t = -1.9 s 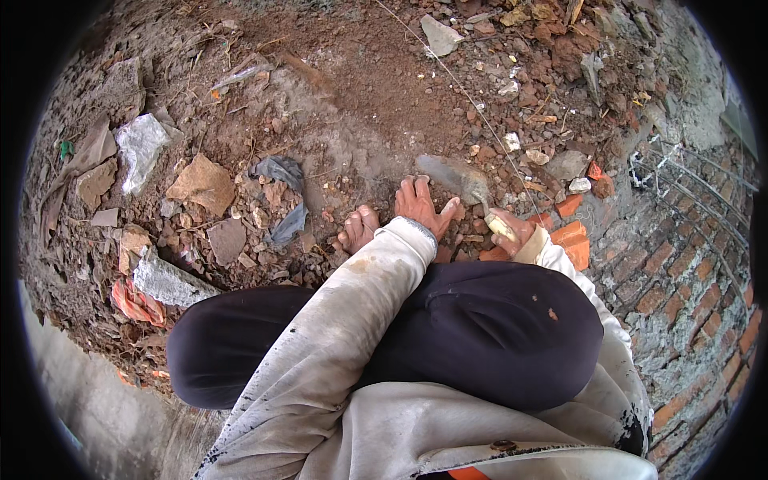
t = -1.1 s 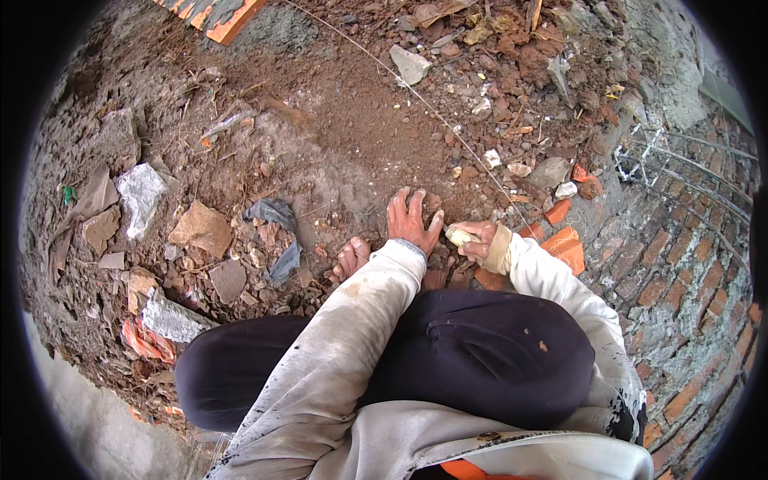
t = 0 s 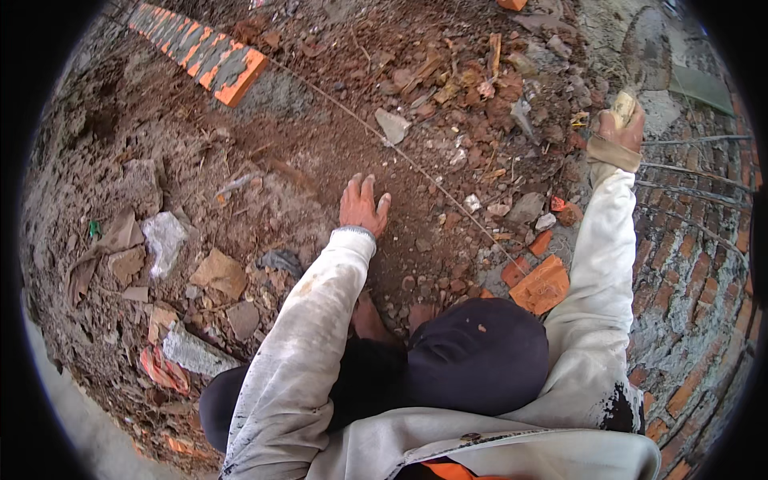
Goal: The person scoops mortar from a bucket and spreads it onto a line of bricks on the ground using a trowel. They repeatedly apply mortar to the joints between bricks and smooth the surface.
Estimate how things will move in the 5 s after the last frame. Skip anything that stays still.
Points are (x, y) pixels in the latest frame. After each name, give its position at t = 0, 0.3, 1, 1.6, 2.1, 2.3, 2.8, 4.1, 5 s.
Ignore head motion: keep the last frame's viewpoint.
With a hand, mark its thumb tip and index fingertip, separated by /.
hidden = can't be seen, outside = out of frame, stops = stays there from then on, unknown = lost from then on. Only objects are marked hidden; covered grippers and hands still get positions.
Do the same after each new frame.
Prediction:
metal trowel with pale wooden handle: (642, 66) (439, 196) (459, 253) (508, 270) (485, 330) (474, 313) (446, 365) (449, 341) (428, 381)
left hand: (386, 197)/(371, 176) (416, 251)/(402, 232) (421, 197)/(412, 188) (322, 247)/(310, 223) (441, 305)/(436, 275) (459, 273)/(458, 246) (436, 310)/(439, 287) (422, 266)/(424, 243) (404, 356)/(418, 353)
right hand: (602, 109)/(620, 94) (468, 244)/(472, 220) (474, 300)/(478, 281) (486, 323)/(500, 310) (466, 367)/(482, 354) (443, 345)/(456, 335) (427, 374)/(438, 358) (427, 362)/(422, 349) (402, 416)/(422, 399)

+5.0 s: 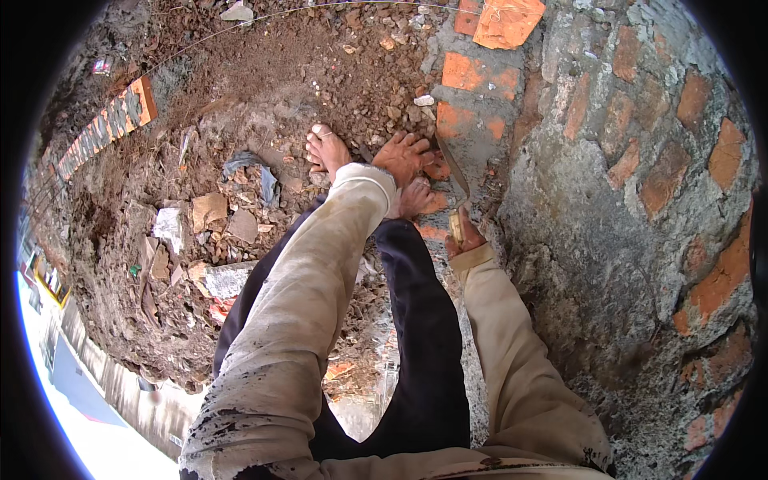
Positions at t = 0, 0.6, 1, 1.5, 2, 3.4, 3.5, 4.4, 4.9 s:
metal trowel with pale wooden handle: (460, 182) (452, 118) (406, 120) (413, 102) (408, 149) (496, 336) (482, 350) (597, 317) (722, 245)
left hand: (416, 167)/(431, 157) (365, 81)/(351, 67) (372, 101)/(366, 87) (375, 147)/(364, 130) (375, 119)/(366, 104) (280, 388)/(277, 378) (284, 389)/(283, 381) (297, 368)/(294, 354) (299, 398)/(296, 384)
right hand: (451, 234)/(462, 206) (439, 169)/(455, 133) (420, 176)/(419, 147) (434, 168)/(435, 131) (424, 196)/(422, 163) (333, 340)/(302, 285) (323, 348)/(290, 290) (130, 382)/(64, 185) (601, 381)/(666, 259)

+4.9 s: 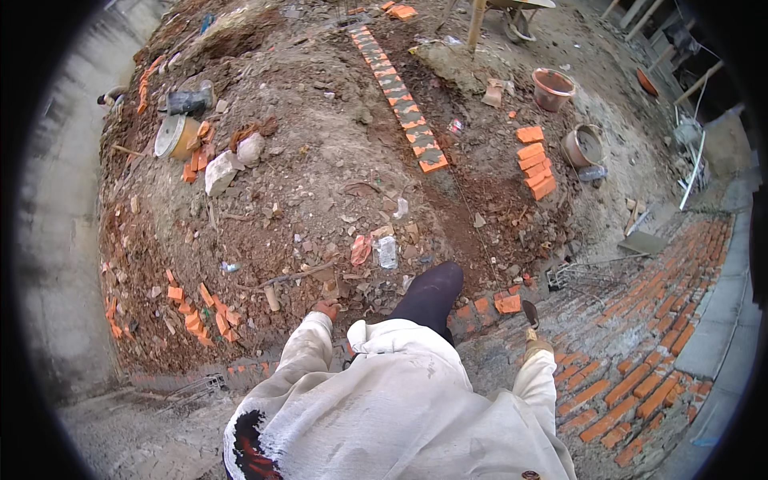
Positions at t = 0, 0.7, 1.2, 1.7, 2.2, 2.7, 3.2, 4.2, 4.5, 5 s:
metal trowel with pale wooden handle: (530, 318) (498, 337) (543, 291) (576, 299) (622, 255) (619, 200) (602, 156) (600, 152) (590, 162) (594, 177)
left hand: (341, 305)/(339, 300) (355, 287)/(353, 282) (409, 224)/(406, 222) (424, 192)/(422, 189) (406, 240)/(408, 241) (431, 233)/(429, 234) (575, 152)/(567, 153) (572, 150)/(567, 149) stops
right hand: (511, 336)/(522, 332) (504, 354)/(511, 358) (546, 316)/(551, 326) (575, 326)/(580, 338) (613, 278)/(621, 282) (630, 221)/(635, 222) (610, 176)/(611, 169) (612, 161)/(602, 160) (596, 166)/(597, 173) (595, 185)/(596, 180)

